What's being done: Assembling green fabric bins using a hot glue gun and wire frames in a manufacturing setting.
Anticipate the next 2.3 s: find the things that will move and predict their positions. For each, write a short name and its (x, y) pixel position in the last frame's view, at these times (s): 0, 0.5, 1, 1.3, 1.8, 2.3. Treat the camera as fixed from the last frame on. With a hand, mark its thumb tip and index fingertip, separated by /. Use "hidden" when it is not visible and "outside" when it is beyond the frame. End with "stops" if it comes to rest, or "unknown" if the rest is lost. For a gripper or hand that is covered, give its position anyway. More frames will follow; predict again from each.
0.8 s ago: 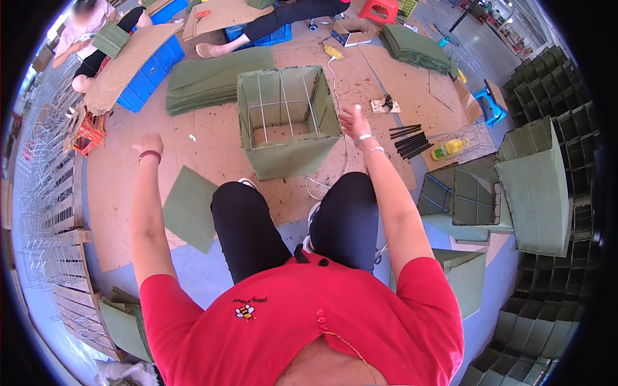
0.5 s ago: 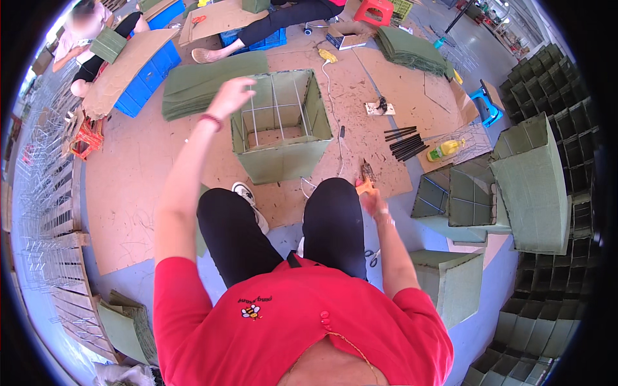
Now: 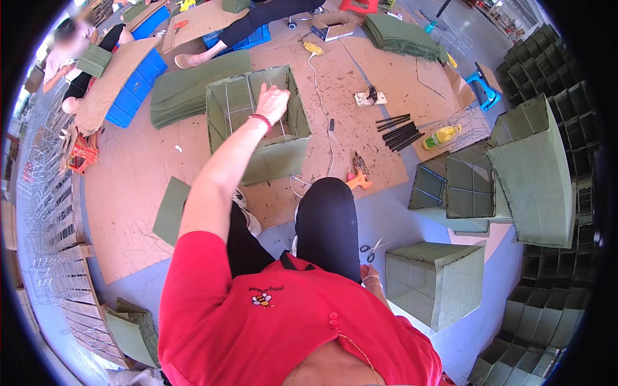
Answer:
left hand: (279, 100)/(284, 97) (293, 101)/(288, 106) (282, 108)/(283, 112) (293, 110)/(291, 116) (240, 126)/(235, 132) (234, 136)/(233, 140)
right hand: (371, 263)/(362, 264) (352, 245)/(347, 248) (362, 262)/(363, 270) (355, 255)/(365, 263) (357, 248)/(369, 258) (357, 251)/(365, 257)

